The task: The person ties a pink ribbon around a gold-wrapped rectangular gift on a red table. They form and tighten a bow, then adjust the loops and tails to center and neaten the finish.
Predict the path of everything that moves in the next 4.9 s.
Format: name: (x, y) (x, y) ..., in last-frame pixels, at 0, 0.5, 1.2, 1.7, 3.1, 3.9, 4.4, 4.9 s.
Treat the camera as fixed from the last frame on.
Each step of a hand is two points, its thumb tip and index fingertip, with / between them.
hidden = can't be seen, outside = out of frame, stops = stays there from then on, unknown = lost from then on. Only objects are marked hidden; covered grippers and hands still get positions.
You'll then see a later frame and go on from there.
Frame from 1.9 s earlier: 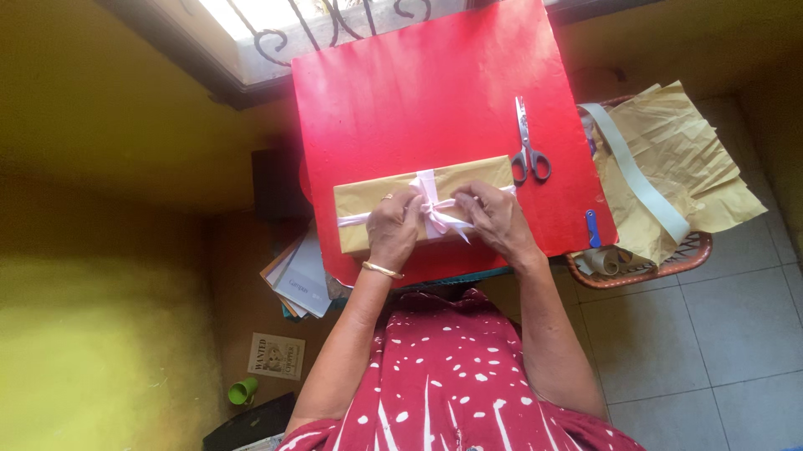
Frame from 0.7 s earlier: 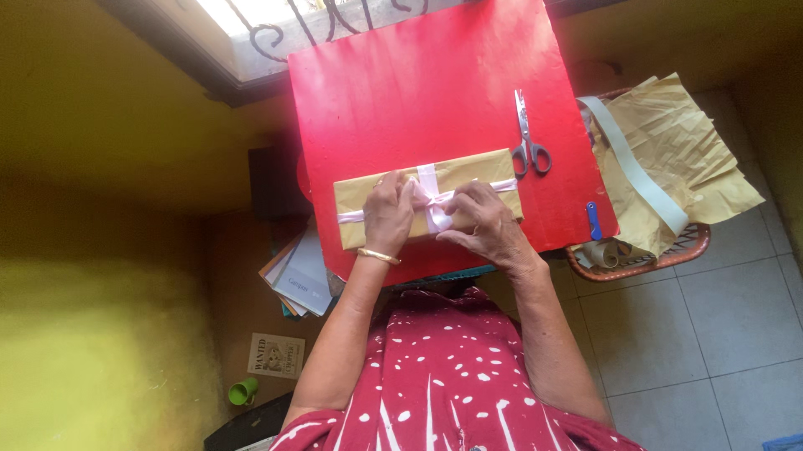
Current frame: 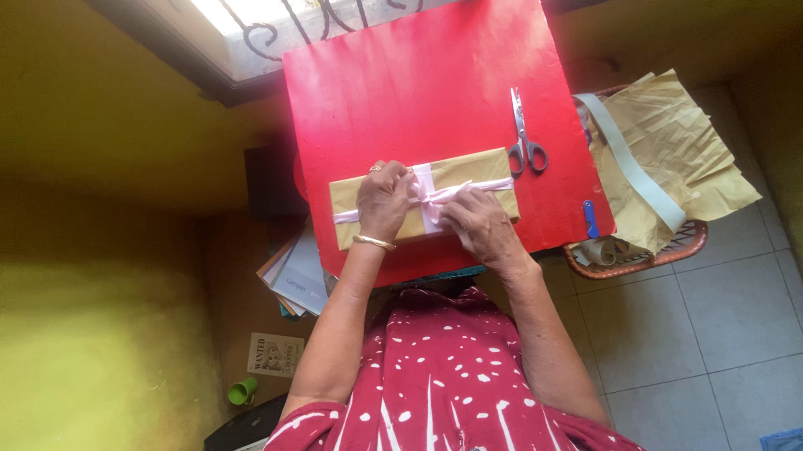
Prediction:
left hand: (411, 176)/(407, 180) (407, 185)/(394, 166) (434, 200)/(424, 204) (427, 198)/(420, 203) (416, 175)/(413, 183) (413, 174)/(409, 180) (406, 171)/(403, 180) (389, 184)/(387, 181)
right hand: (444, 221)/(446, 212) (423, 187)/(434, 180) (422, 187)/(428, 184) (436, 158)/(436, 158) (431, 210)/(434, 202) (440, 219)/(430, 212) (450, 225)/(441, 220) (450, 186)/(452, 183)

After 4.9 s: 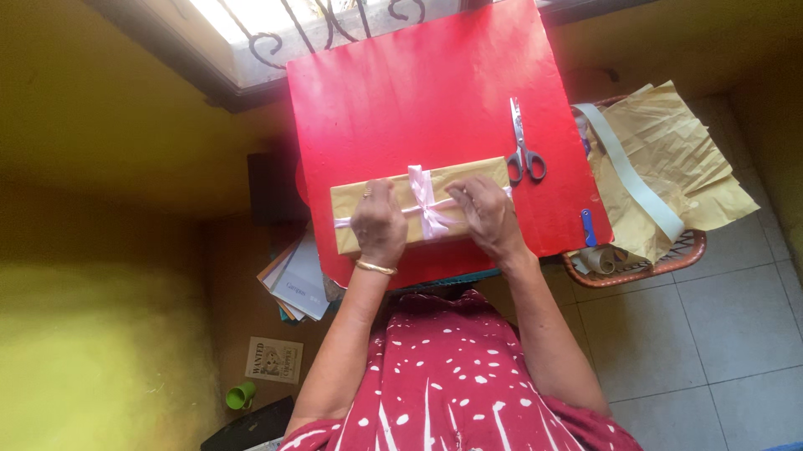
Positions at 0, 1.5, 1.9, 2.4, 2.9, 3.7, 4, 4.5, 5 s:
left hand: (393, 189)/(390, 186) (428, 212)/(419, 208) (428, 210)/(415, 208) (418, 195)/(411, 166) (406, 200)/(404, 197) (438, 204)/(422, 206) (432, 203)/(424, 206) (401, 203)/(396, 196) (427, 230)/(419, 234)
right hand: (453, 192)/(456, 189) (461, 228)/(466, 222) (440, 193)/(450, 186) (426, 198)/(438, 199) (437, 185)/(448, 189) (434, 195)/(439, 184) (439, 189)/(444, 182) (471, 179)/(470, 176) (435, 215)/(439, 208)

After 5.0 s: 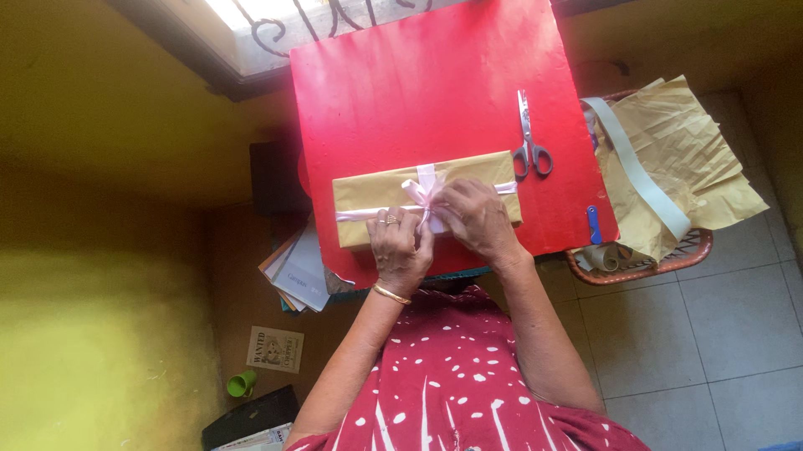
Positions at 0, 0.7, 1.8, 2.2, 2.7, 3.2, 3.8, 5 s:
left hand: (427, 223)/(418, 227) (395, 223)/(372, 207) (400, 182)/(395, 186) (395, 181)/(393, 188) (379, 184)/(370, 171) (409, 196)/(406, 181) (403, 198)/(405, 197) (421, 193)/(417, 188)
right hand: (435, 208)/(439, 201) (443, 168)/(453, 168) (413, 196)/(422, 187) (418, 197)/(425, 192) (457, 178)/(459, 173) (436, 185)/(434, 169) (443, 187)/(438, 180) (428, 202)/(432, 194)

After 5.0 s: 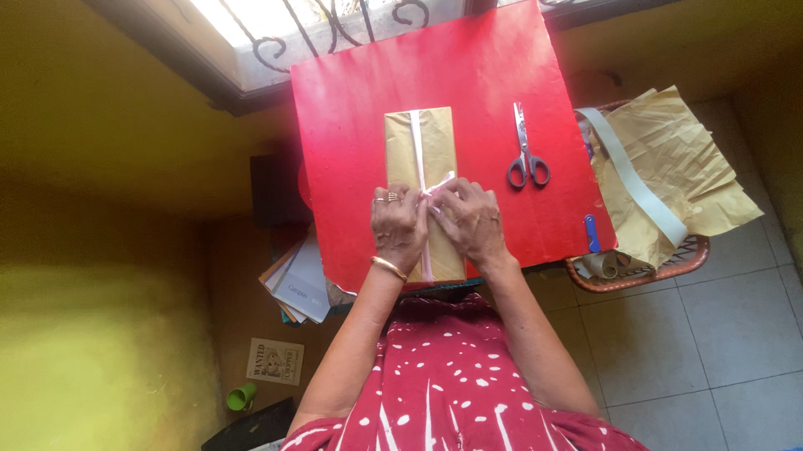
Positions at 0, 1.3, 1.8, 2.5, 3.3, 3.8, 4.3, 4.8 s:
pink ribbon: (427, 195) (422, 195) (424, 198) (436, 196) (434, 200) (421, 201) (408, 202) (412, 206)
left hand: (424, 199)/(420, 195) (385, 193)/(379, 181) (402, 188)/(398, 184) (433, 197)/(429, 194) (431, 201)/(424, 201) (419, 200)/(410, 187) (403, 200)/(388, 206) (402, 197)/(397, 202)
right hand: (431, 208)/(435, 201) (453, 194)/(466, 194) (436, 217)/(445, 215) (431, 225)/(417, 210) (429, 237)/(422, 226) (427, 242)/(414, 234) (412, 202)/(412, 196) (412, 208)/(416, 202)

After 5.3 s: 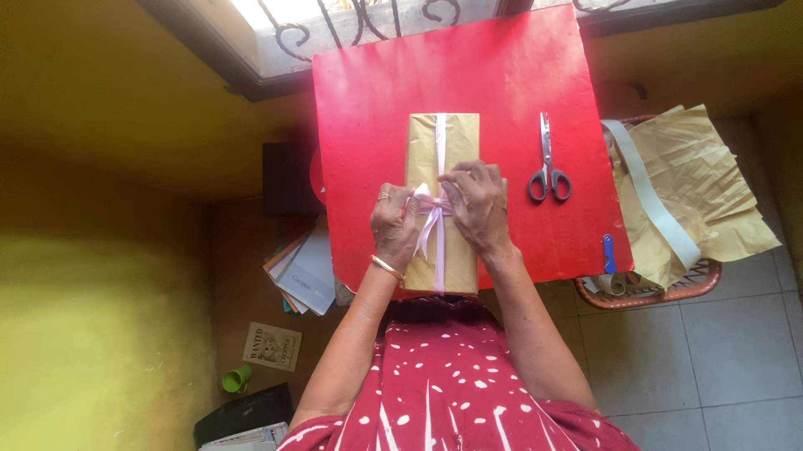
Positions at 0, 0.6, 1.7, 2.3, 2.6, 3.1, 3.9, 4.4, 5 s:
pink ribbon: (437, 203) (428, 202) (442, 204) (464, 196) (463, 192) (458, 195) stops
left hand: (421, 194)/(416, 193) (418, 195)/(422, 193) (431, 193)/(427, 194) (460, 189)/(456, 177) (458, 191)/(454, 190) (451, 184)/(450, 185) (459, 179)/(452, 172) (456, 181)/(453, 178) (441, 186)/(450, 171)
right hand: (442, 184)/(444, 182) (418, 185)/(425, 182) (453, 201)/(459, 199) (467, 185)/(476, 176) (466, 193)/(474, 189) (468, 190)/(470, 182) (472, 173)/(466, 184) (474, 176)/(478, 168) (470, 184)/(473, 177)

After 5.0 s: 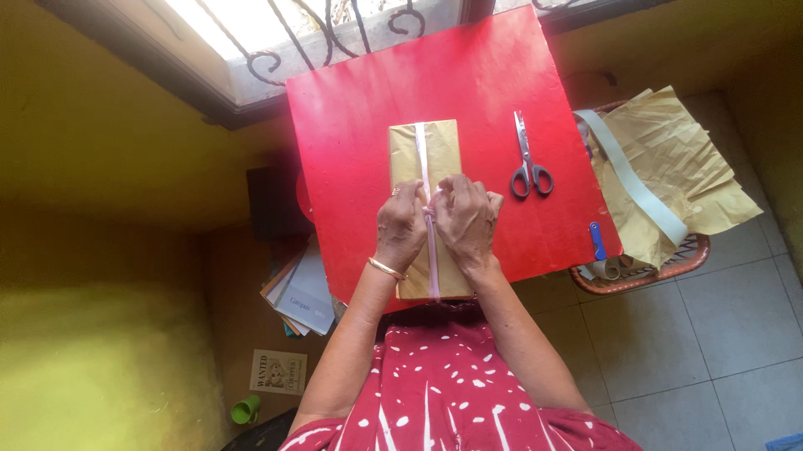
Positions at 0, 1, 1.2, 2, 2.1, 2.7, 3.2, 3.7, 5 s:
left hand: (413, 198)/(420, 183) (436, 193)/(429, 200) (428, 195)/(424, 195) (418, 195)/(402, 210) (413, 198)/(404, 205) (383, 192)/(392, 211) (404, 193)/(401, 199) (397, 196)/(396, 202) (423, 201)/(420, 201)
right hand: (441, 194)/(443, 187) (457, 194)/(456, 175) (482, 189)/(478, 167) (443, 188)/(456, 200) (442, 191)/(453, 198) (470, 182)/(462, 192) (449, 189)/(459, 194) (452, 190)/(461, 194) (441, 219)/(447, 215)

